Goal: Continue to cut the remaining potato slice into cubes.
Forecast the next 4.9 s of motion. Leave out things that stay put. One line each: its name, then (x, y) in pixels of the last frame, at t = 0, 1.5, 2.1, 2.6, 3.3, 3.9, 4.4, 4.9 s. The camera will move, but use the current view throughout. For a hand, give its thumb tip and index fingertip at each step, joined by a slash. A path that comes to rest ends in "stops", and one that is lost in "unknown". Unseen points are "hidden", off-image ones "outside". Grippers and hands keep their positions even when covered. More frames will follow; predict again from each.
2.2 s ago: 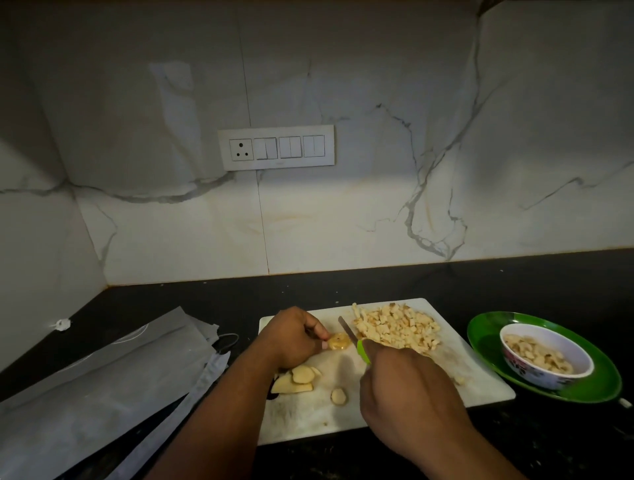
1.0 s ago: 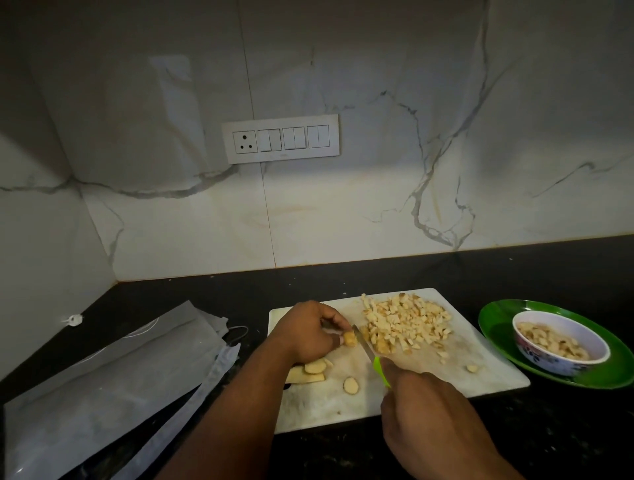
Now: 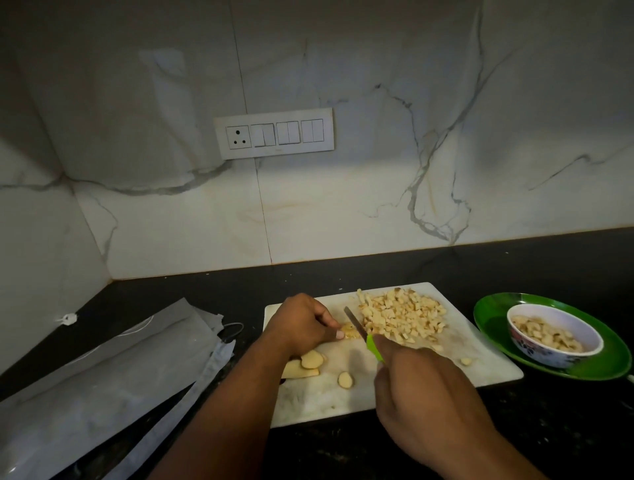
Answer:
green-handled knife: (369, 337) (360, 356) (411, 344) (408, 345) (394, 356) (368, 357) (360, 340) (352, 351)
left hand: (343, 336)/(340, 332) (340, 334)/(342, 331) (353, 332)/(360, 309) (345, 334)/(355, 328) (344, 340)/(345, 325) (342, 339)/(340, 330) (340, 338)/(337, 327) (337, 339)/(335, 328)
right hand: (375, 357)/(366, 317) (362, 374)/(360, 334) (422, 369)/(409, 340) (420, 372)/(408, 343) (401, 375)/(388, 337) (376, 374)/(368, 333) (367, 363)/(359, 320) (369, 392)/(355, 333)

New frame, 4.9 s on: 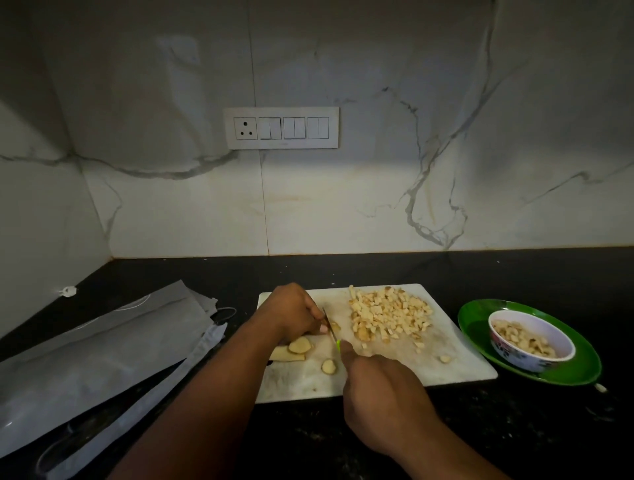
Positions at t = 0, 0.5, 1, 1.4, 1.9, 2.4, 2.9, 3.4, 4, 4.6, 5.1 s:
green-handled knife: (337, 340) (349, 335) (334, 335) (350, 340) (359, 339) (361, 339) (359, 338) (363, 337) (360, 336) (349, 328) (355, 344)
long potato slice: (286, 355) (286, 355) (286, 355) (286, 355) (286, 355) (286, 355) (290, 350) (317, 303) (328, 332) (331, 325) (333, 323)
oval potato slice: (299, 345) (299, 345) (299, 345) (299, 345) (299, 345) (299, 345) (305, 345) (309, 357) stops
left hand: (325, 330)/(324, 319) (324, 330)/(323, 323) (322, 330)/(321, 323) (316, 317)/(319, 316) (310, 310)/(309, 314) (292, 339)/(293, 327) (282, 363)/(290, 337) (319, 311)/(312, 302) (325, 337)/(328, 321) (327, 329)/(327, 323) (329, 327)/(330, 320)
right hand: (350, 380)/(341, 324) (357, 356)/(353, 311) (345, 368)/(337, 316) (358, 363)/(356, 316) (363, 362)/(366, 315) (367, 359)/(368, 317) (363, 357)/(366, 315) (366, 356)/(365, 317) (372, 352)/(364, 315) (363, 344)/(351, 307) (370, 369)/(360, 322)

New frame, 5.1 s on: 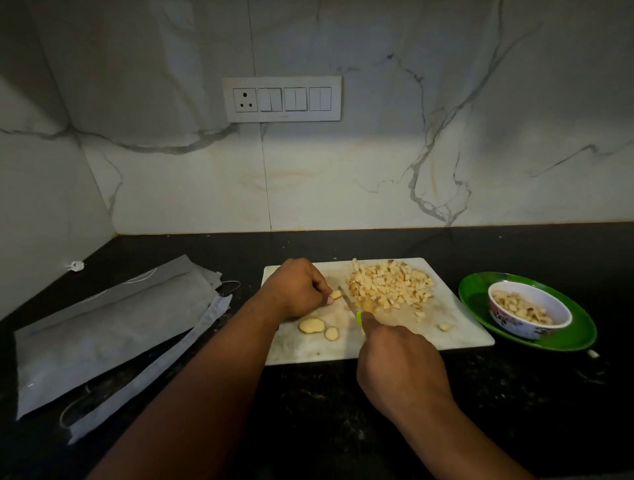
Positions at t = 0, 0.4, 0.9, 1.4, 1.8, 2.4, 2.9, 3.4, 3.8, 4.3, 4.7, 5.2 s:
green-handled knife: (357, 313) (350, 307) (346, 306) (348, 311) (344, 294) (346, 302) (346, 301) (364, 322) (392, 311) (389, 312) (384, 316) (367, 316)
left hand: (331, 298)/(332, 292) (331, 300)/(331, 294) (332, 302)/(329, 295) (326, 296)/(328, 289) (324, 296)/(329, 289) (324, 297)/(327, 291) (322, 298)/(322, 281) (323, 299)/(323, 275) (351, 297)/(346, 279) (327, 306)/(341, 298) (345, 308)/(341, 294) (335, 310)/(333, 288)
right hand: (371, 336)/(362, 293) (365, 332)/(357, 288) (358, 335)/(352, 289) (355, 334)/(351, 292) (356, 314)/(349, 277) (353, 328)/(349, 287) (351, 324)/(347, 284) (364, 337)/(362, 292) (394, 337)/(390, 309) (395, 337)/(387, 312) (386, 338)/(379, 316) (369, 328)/(368, 284)

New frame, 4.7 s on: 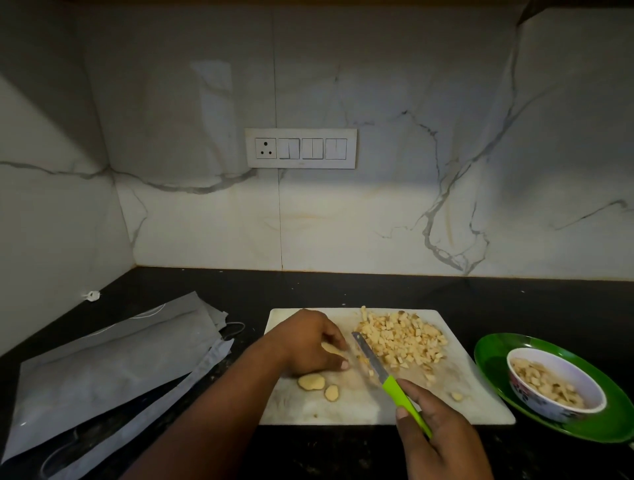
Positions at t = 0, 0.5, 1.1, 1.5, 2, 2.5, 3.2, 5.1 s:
green-handled knife: (387, 380) (369, 379) (342, 366) (350, 373) (382, 410) (344, 378) (380, 372) (361, 392)
long potato slice: (334, 350) (334, 351) (334, 355) (343, 360) (346, 357) (338, 357) hidden hidden
long pale potato slice: (305, 365) (305, 365) (305, 365) (305, 365) (305, 365) (305, 365) (317, 369) (336, 356)
left hand: (348, 364)/(346, 347) (338, 365)/(338, 340) (335, 365)/(330, 353) (341, 367)/(334, 356) (344, 364)/(338, 360) (319, 330)/(323, 325) (309, 377)/(314, 352) (329, 355)/(321, 352)
right hand: (389, 407)/(383, 380) (370, 395)/(372, 343) (355, 410)/(345, 345) (367, 422)/(353, 353) (402, 425)/(382, 371) (351, 410)/(348, 351) (387, 400)/(389, 348) (371, 401)/(352, 371)

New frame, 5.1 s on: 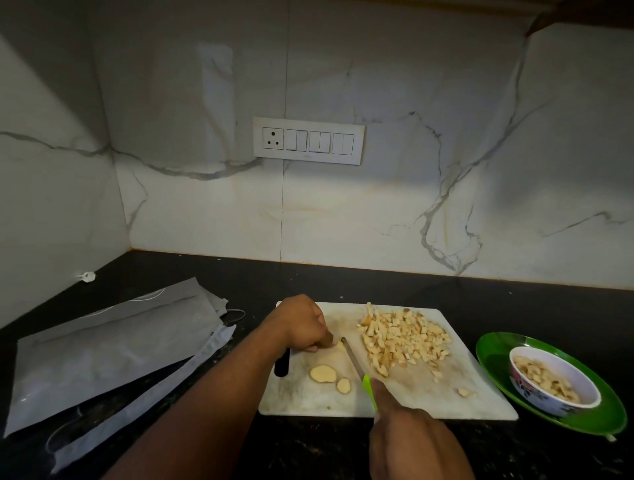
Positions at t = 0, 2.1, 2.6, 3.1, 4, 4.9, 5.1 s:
green-handled knife: (365, 378) (354, 377) (389, 371) (390, 371) (366, 351) (354, 364) (359, 368)
long pale potato slice: (336, 345) hidden (345, 337) (343, 346) stops
right hand: (374, 386)/(356, 359) (369, 410)/(355, 364) (399, 399)/(389, 363) (402, 402)/(392, 369) (373, 372)/(370, 328) (363, 410)/(359, 349) (365, 400)/(361, 351)

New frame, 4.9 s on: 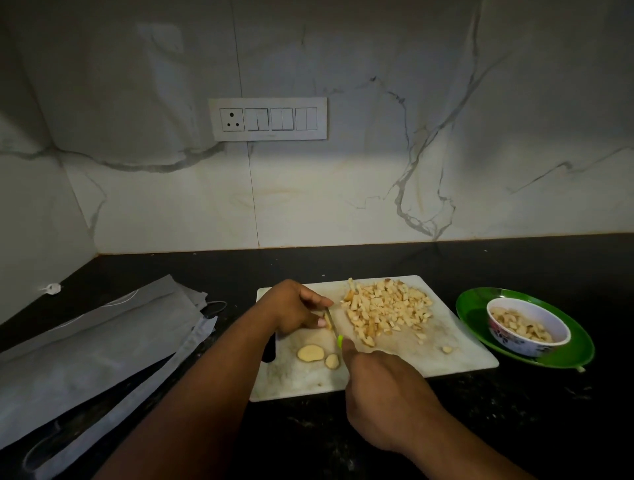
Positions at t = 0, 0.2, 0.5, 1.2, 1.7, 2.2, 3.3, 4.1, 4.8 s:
green-handled knife: (338, 336) (343, 340) (340, 334) (343, 335) (344, 334) (344, 336) (365, 349) (358, 341) (354, 338)
oval potato slice: (310, 353) (310, 353) (310, 353) (310, 353) (310, 353) (310, 353) (310, 353) (318, 361) (316, 323)
left hand: (323, 327)/(328, 307) (324, 326)/(331, 307) (322, 325)/(330, 305) (322, 321)/(323, 293) (319, 318)/(325, 312) (326, 324)/(327, 314) (321, 310)/(329, 308) (313, 358)/(318, 339) (316, 336)/(322, 318)
right hand: (351, 379)/(342, 322) (351, 369)/(344, 323) (341, 351)/(339, 319) (345, 344)/(343, 311) (346, 342)/(345, 309) (345, 343)/(344, 308) (369, 361)/(364, 320) (357, 353)/(355, 317) (354, 349)/(353, 310)

